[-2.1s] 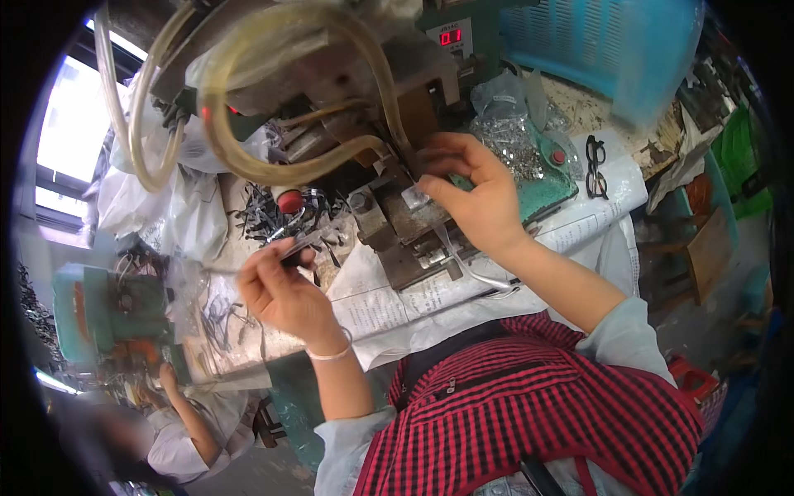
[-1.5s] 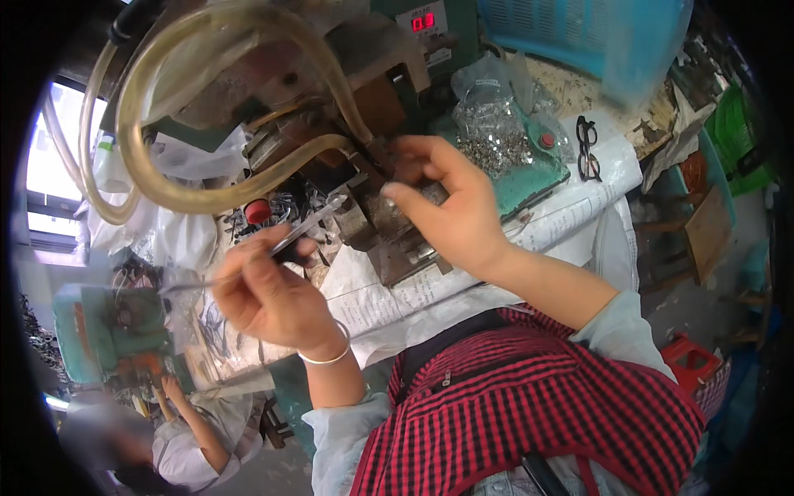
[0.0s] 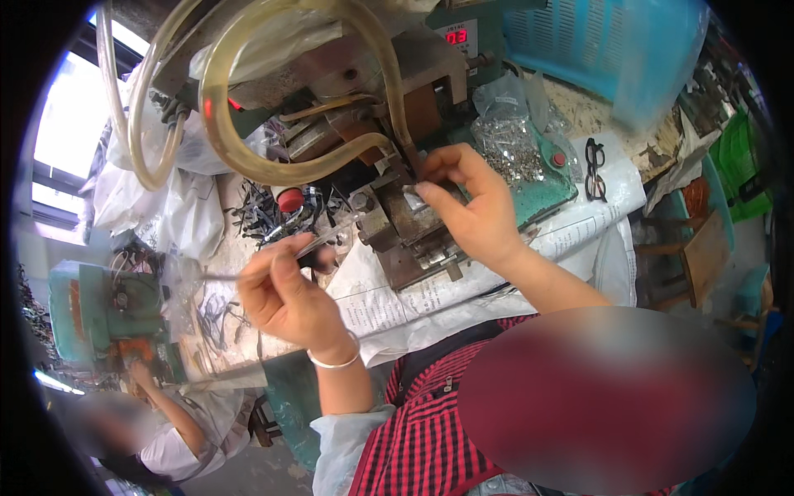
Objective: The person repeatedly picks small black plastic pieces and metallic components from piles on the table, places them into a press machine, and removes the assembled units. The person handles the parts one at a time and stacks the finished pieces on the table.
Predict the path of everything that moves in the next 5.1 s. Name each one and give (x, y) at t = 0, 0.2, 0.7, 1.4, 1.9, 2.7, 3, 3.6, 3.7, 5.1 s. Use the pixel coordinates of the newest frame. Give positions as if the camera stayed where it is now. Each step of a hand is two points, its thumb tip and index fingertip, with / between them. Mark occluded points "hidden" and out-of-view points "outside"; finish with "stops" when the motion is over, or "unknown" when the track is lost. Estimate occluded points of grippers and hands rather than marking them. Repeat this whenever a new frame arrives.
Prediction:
clear grey eyeglass temple arm: (283, 259) (294, 219) (432, 284) (446, 265) (455, 251) (455, 251) (455, 251) hidden hidden hidden
black eyeglass temple arm: hidden hidden hidden hidden hidden (300, 235) (272, 258) (460, 255) stops
left hand: (270, 255)/(273, 252) (270, 230)/(267, 227) (429, 254)/(425, 249) (465, 252)/(465, 247) (300, 261)/(303, 251) (298, 233)/(303, 229) (269, 243)/(278, 236) (466, 244)/(462, 240) (463, 241)/(462, 237) (299, 255)/(300, 255)
right hand: (421, 189)/(427, 167) (423, 196)/(431, 161) (486, 180)/(469, 149) (533, 188)/(537, 184) (516, 159)/(513, 150) (442, 167)/(446, 143) (428, 183)/(441, 141) (541, 163)/(537, 145) (545, 159)/(542, 142) (535, 203)/(534, 191)

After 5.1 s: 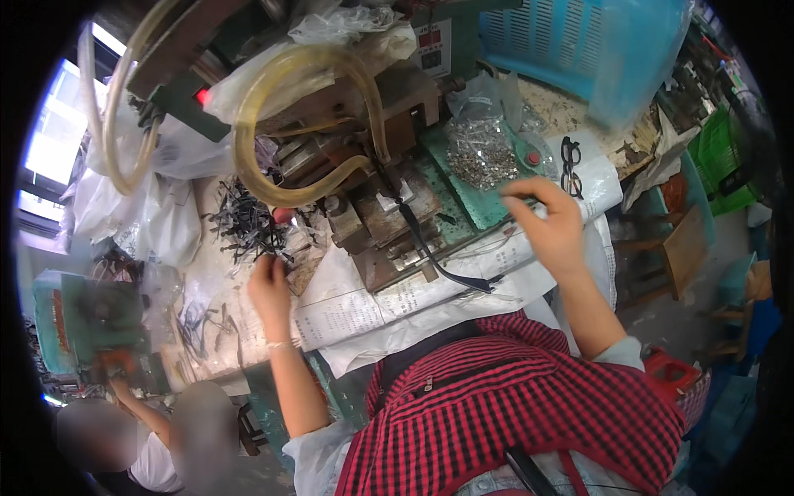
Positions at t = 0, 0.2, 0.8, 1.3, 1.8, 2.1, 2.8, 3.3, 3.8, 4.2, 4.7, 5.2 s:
black eyeglass temple arm: hidden (279, 228) (389, 282) (431, 253) (430, 248) (430, 248) (430, 248) hidden hidden hidden hidden hidden
dark grey eyeglass temple arm: hidden hidden (278, 276) (278, 276) (278, 276) (272, 271) (281, 234) (333, 265) (430, 255) stops
left hand: (275, 259)/(275, 259) (283, 233)/(284, 235) (386, 246)/(387, 243) (430, 232)/(428, 230) (376, 482)/(425, 489) (284, 278)/(271, 283) (287, 239)/(284, 234) (353, 243)/(350, 236) (426, 233)/(431, 233) (420, 274)/(414, 262) (286, 271)/(285, 267) (251, 253)/(249, 250)
right hand: (509, 201)/(507, 189) (417, 173)/(415, 145) (448, 196)/(436, 154) (510, 177)/(510, 170) (510, 175)/(512, 170) (496, 153)/(492, 148) (416, 174)/(417, 152) (417, 215)/(409, 154) (520, 158)/(512, 144) (507, 187)/(512, 182) (502, 165)/(493, 154) (512, 201)/(512, 190)

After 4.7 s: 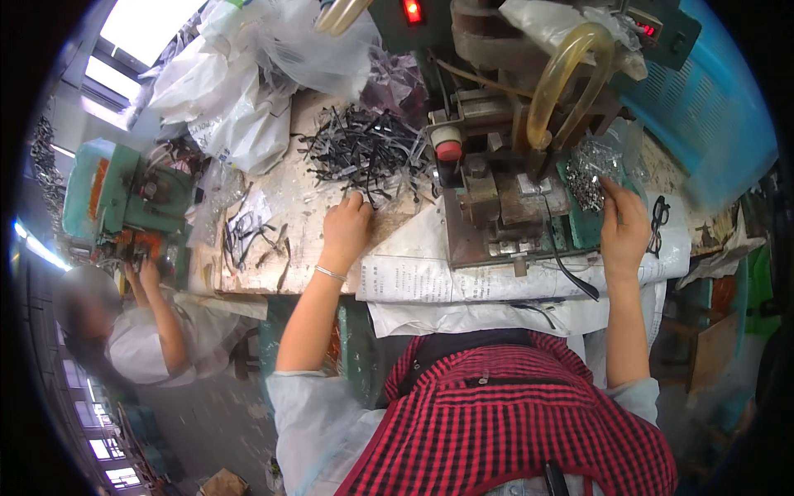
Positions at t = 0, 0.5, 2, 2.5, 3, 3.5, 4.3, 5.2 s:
clear grey eyeglass temple arm: hidden (332, 190) (546, 254) (558, 253) (558, 253) (558, 253) hidden hidden
black eyeglass temple arm: hidden hidden hidden hidden (345, 200) (391, 200) (551, 253) (554, 250)
left hand: (364, 218)/(365, 215) (336, 189)/(336, 185) (544, 250)/(551, 241) (336, 293)/(342, 289) (356, 197)/(348, 185) (372, 187)/(382, 189) (548, 237)/(549, 235) (346, 201)/(349, 192)
right hand: (611, 199)/(608, 186) (612, 235)/(615, 225) (594, 217)/(596, 215) (608, 199)/(606, 188) (617, 230)/(619, 219) (540, 179)/(559, 149) (625, 207)/(618, 192) (606, 195)/(607, 187)

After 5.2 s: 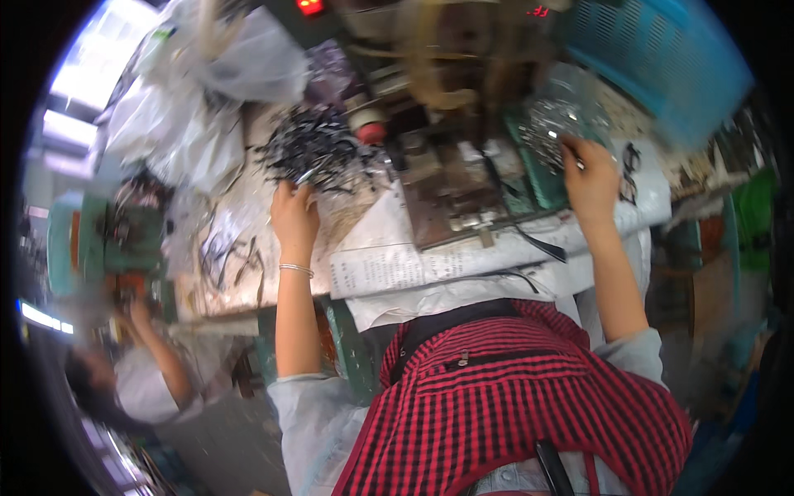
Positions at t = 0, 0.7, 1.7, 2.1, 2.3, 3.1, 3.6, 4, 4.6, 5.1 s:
clear grey eyeglass temple arm: (305, 175) (341, 184) (521, 227) (509, 218) (512, 217) (512, 217) (512, 217) hidden hidden hidden
clear grey eyeglass temple arm: hidden hidden hidden hidden hidden (319, 202) (318, 185) (498, 218) (510, 220) (509, 217)
left hand: (308, 200)/(310, 191) (349, 185)/(356, 185) (515, 213)/(514, 208) (510, 221)/(513, 206) (397, 253)/(388, 239) (323, 201)/(325, 193) (316, 181)/(319, 174) (492, 216)/(492, 210) (513, 210)/(510, 204) (271, 207)/(269, 199)
right hand: (570, 151)/(569, 142) (495, 139)/(503, 113) (605, 143)/(617, 118) (574, 193)/(578, 189) (587, 186)/(588, 180) (612, 199)/(612, 189) (484, 146)/(498, 105) (549, 160)/(552, 133) (559, 179)/(564, 176) (568, 148)/(565, 141)

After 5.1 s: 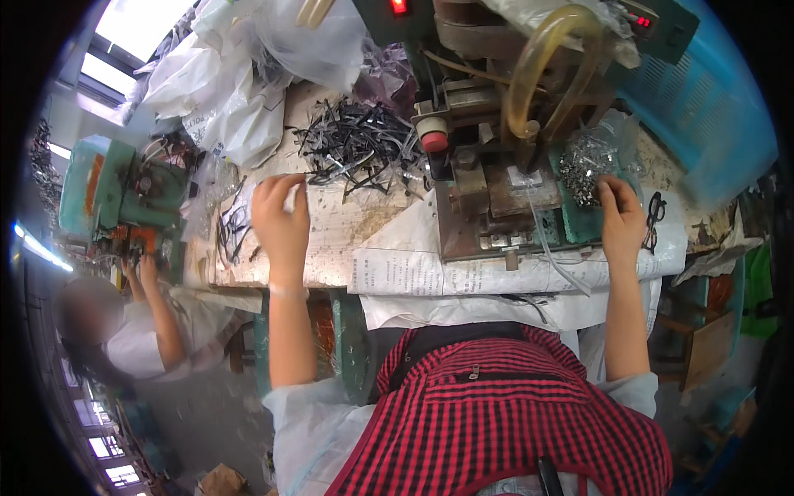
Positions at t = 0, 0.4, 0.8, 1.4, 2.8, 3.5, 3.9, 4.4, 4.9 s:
clear grey eyeglass temple arm: hidden (308, 202) (375, 180) (482, 198) (541, 241) (541, 241) hidden hidden hidden
black eyeglass temple arm: hidden hidden hidden hidden (354, 161) (388, 186) (491, 248) (551, 241) (548, 244)
left hand: (303, 191)/(303, 182) (313, 212)/(312, 203) (370, 178)/(377, 176) (474, 203)/(487, 198) (357, 179)/(360, 177) (393, 175)/(391, 176) (484, 215)/(486, 209) (538, 223)/(545, 221) (307, 247)/(310, 239)
right hand: (600, 186)/(598, 179) (631, 232)/(632, 223) (544, 163)/(554, 139) (554, 201)/(556, 159) (588, 187)/(588, 177) (537, 166)/(549, 144) (533, 200)/(552, 143) (600, 207)/(608, 195) (604, 209)/(603, 203)

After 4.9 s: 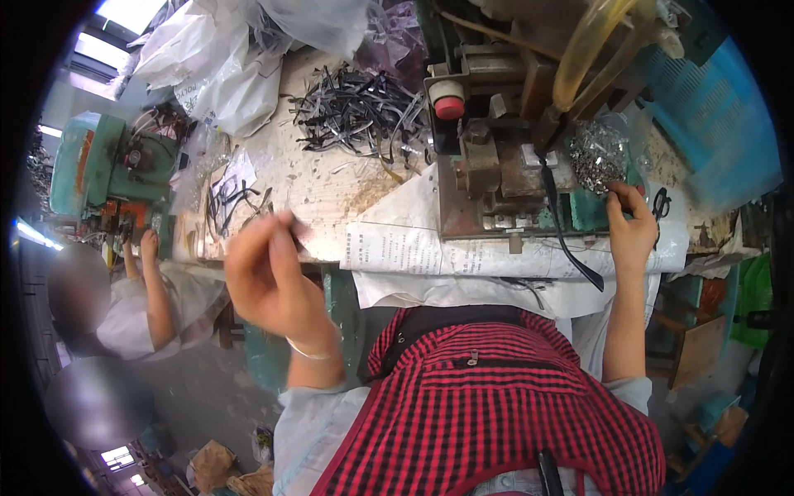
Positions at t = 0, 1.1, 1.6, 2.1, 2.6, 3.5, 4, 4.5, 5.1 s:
clear grey eyeglass temple arm: hidden (351, 159) (512, 264) (566, 237) (556, 232) (556, 232) hidden hidden hidden
black eyeglass temple arm: hidden hidden hidden hidden hidden (324, 173) (351, 162) (543, 233) (547, 228)
left hand: (293, 225)/(297, 217) (352, 173)/(356, 162) (479, 197)/(500, 237) (537, 177)/(553, 202) (454, 231)/(467, 236) (337, 179)/(331, 173) (358, 150)/(363, 143) (546, 212)/(557, 212) (526, 251)/(535, 235)
right hand: (610, 195)/(609, 189) (545, 145)/(561, 117) (578, 183)/(589, 140) (621, 179)/(624, 165) (606, 198)/(609, 196) (589, 183)/(592, 166) (535, 153)/(561, 113) (604, 195)/(600, 176) (602, 201)/(608, 202)

